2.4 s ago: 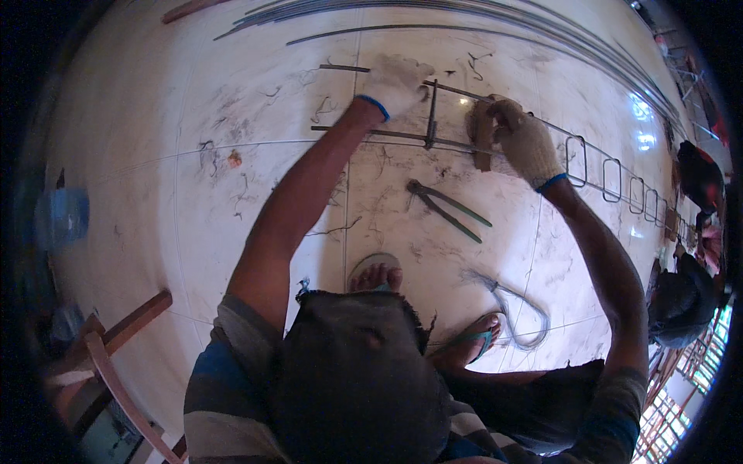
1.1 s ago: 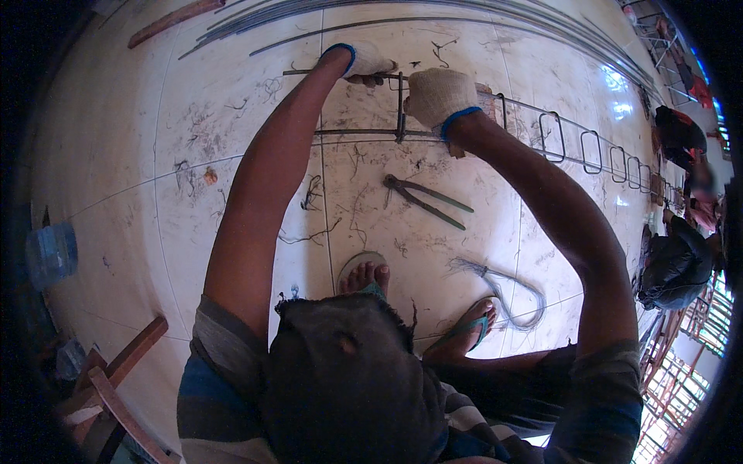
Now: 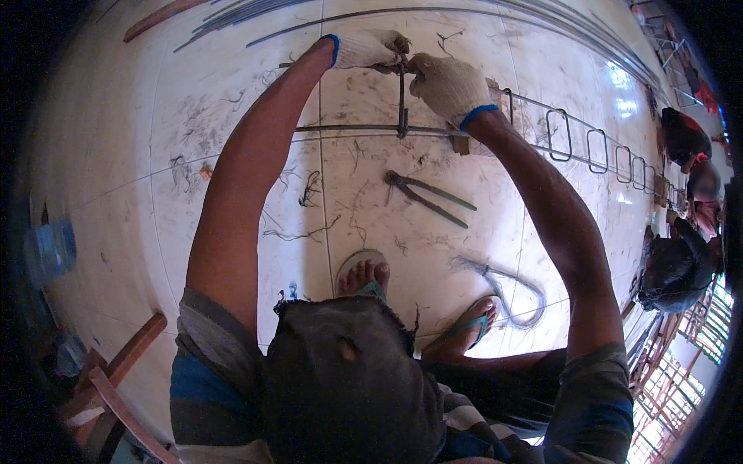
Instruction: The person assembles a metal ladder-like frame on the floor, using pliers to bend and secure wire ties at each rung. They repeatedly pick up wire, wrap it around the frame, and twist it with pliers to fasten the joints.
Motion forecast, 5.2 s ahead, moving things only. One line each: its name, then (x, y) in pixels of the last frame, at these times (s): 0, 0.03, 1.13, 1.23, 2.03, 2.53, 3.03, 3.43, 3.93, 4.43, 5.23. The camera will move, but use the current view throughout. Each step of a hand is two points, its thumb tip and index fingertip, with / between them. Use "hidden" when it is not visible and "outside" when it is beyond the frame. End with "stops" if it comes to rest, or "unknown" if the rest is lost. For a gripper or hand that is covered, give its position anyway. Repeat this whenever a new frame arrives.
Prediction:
short piece of tie wire: (404, 60) (404, 61) (413, 55) (416, 52) (407, 60) (407, 55) (407, 53) (411, 52) (405, 50) stops
left hand: (400, 61)/(408, 53) (399, 61)/(408, 52) (408, 63)/(400, 56) (409, 61)/(401, 54) (400, 65)/(402, 58) (394, 67)/(404, 50) (407, 59)/(400, 59) (408, 60)/(405, 62) (402, 47)/(397, 46) (401, 53)/(395, 53) (395, 59)/(387, 58)
right hand: (415, 82)/(422, 73) (415, 81)/(423, 71) (417, 58)/(421, 57) (429, 57)/(429, 54) (417, 101)/(423, 90) (420, 65)/(420, 55) (416, 50)/(411, 46) outside (416, 51)/(413, 45) (413, 71)/(420, 64) (404, 54)/(412, 49)

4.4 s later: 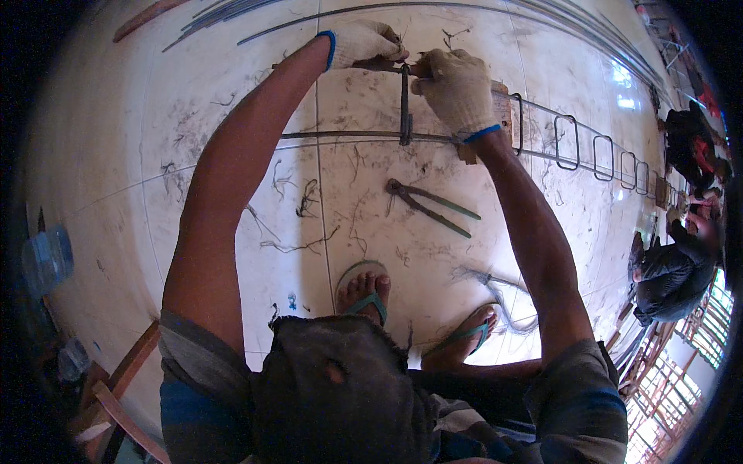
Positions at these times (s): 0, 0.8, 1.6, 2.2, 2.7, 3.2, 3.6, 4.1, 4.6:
left hand: (406, 56)/(398, 54) (399, 63)/(390, 60) (413, 65)/(394, 58) (384, 91)/(380, 85) (392, 74)/(396, 78) (392, 77)/(403, 75) (395, 76)/(406, 73) (394, 78)/(401, 75) (404, 75)/(407, 76)
right hand: (418, 77)/(427, 69) (409, 57)/(416, 51) (444, 93)/(445, 66) (401, 106)/(409, 109) (402, 97)/(409, 97) (428, 81)/(417, 80) (424, 83)/(418, 85) (425, 83)/(412, 83) (417, 148)/(413, 128)

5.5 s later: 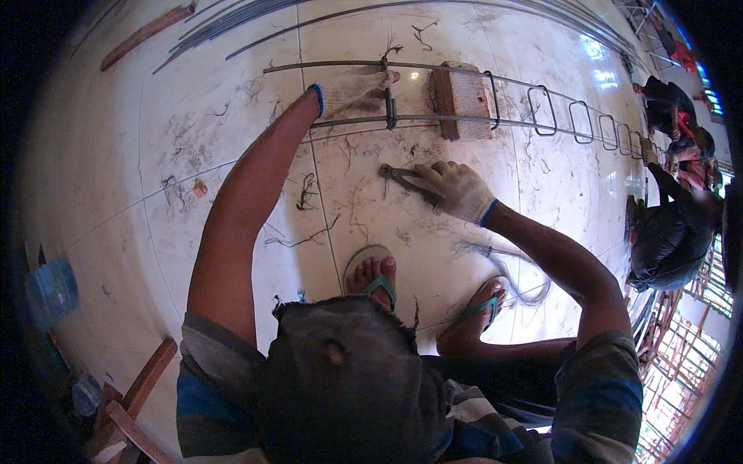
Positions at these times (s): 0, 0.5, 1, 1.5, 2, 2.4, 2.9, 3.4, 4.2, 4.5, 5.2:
green-handled pliers: (413, 182) (435, 190) (418, 202) (446, 151) outside (432, 16) (442, 33) (427, 7) (419, 35) (417, 38) (413, 22)
left hand: (394, 74)/(393, 82) (406, 76)/(404, 82) (408, 78)/(402, 83) (399, 80)/(390, 88) outside/(388, 39) (367, 88)/(352, 82) (390, 90)/(382, 83) (398, 89)/(391, 80) (401, 83)/(386, 77) (401, 82)/(384, 76) (387, 64)/(387, 82)
right hand: (430, 205)/(420, 170) (448, 198)/(453, 186) (425, 216)/(433, 209) (482, 146)/(453, 134) outside outside/(404, 7) (462, 33)/(426, 19) (448, 0)/outside (441, 35)/(401, 23) (438, 39)/(397, 22) (441, 15)/(389, 6)

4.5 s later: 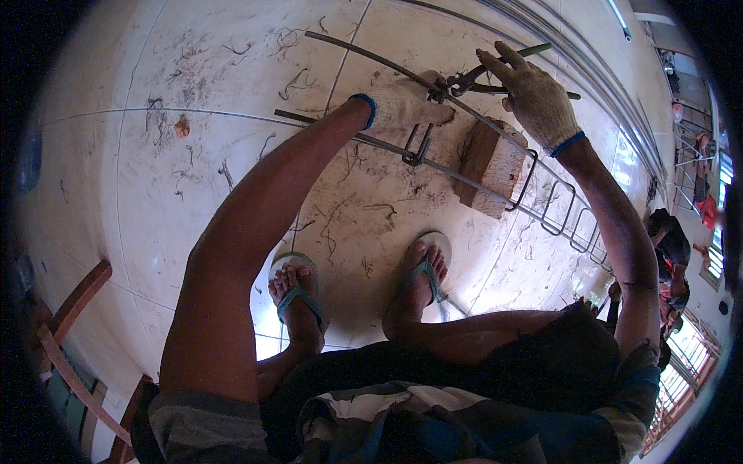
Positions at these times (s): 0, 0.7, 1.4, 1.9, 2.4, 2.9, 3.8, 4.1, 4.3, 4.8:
green-handled pliers: (490, 79) (498, 62) (508, 58) (453, 57) (467, 64) (462, 67) (466, 79) (505, 67) (491, 49) (488, 46)
left hand: (447, 115)/(432, 94) (443, 86)/(432, 100) (451, 97)/(448, 102) (447, 103)/(441, 100) (440, 93)/(432, 101) (427, 102)/(411, 108) (407, 108)/(395, 89) (495, 96)/(476, 74) (502, 83)/(476, 85) (493, 59)/(490, 77)
right hand: (510, 91)/(483, 53) (530, 72)/(487, 32) (545, 77)/(514, 24) (464, 25)/(455, 10) (483, 49)/(491, 44) (474, 65)/(474, 48) (496, 92)/(502, 87) (496, 76)/(510, 83) (513, 59)/(516, 39) (574, 12)/outside

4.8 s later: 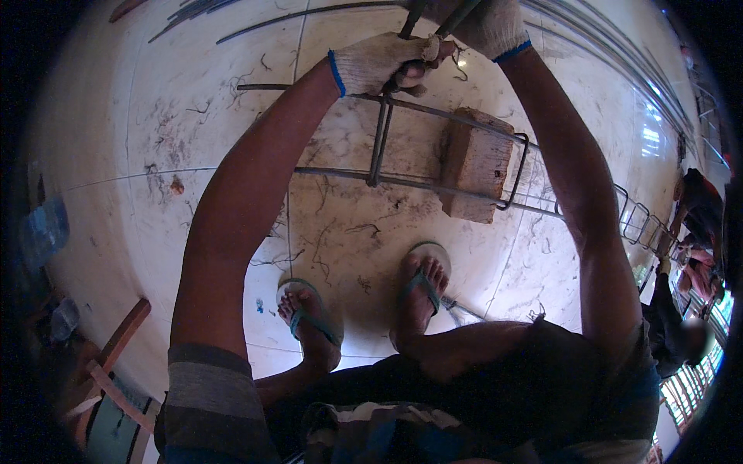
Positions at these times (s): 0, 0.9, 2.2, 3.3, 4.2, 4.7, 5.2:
green-handled pliers: (427, 29) (415, 19) (397, 45) (410, 55) (403, 42) (393, 57) (396, 55)
left hand: (435, 43)/(448, 62) (450, 23)/(448, 35) (384, 36)/(387, 21) (386, 122)/(381, 107) (406, 46)/(396, 25) (424, 20)/(420, 34) (414, 25)/(426, 34)

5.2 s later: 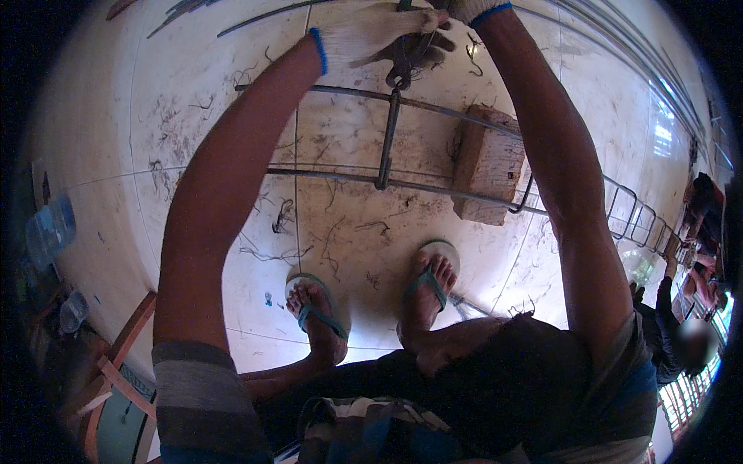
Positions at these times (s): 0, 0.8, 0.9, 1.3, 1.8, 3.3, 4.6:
left hand: (428, 17)/(441, 26) (396, 114)/(396, 108) (395, 119)/(396, 110) (384, 118)/(380, 109) (385, 117)/(381, 108) (458, 20)/(449, 32) (466, 11)/(443, 3)

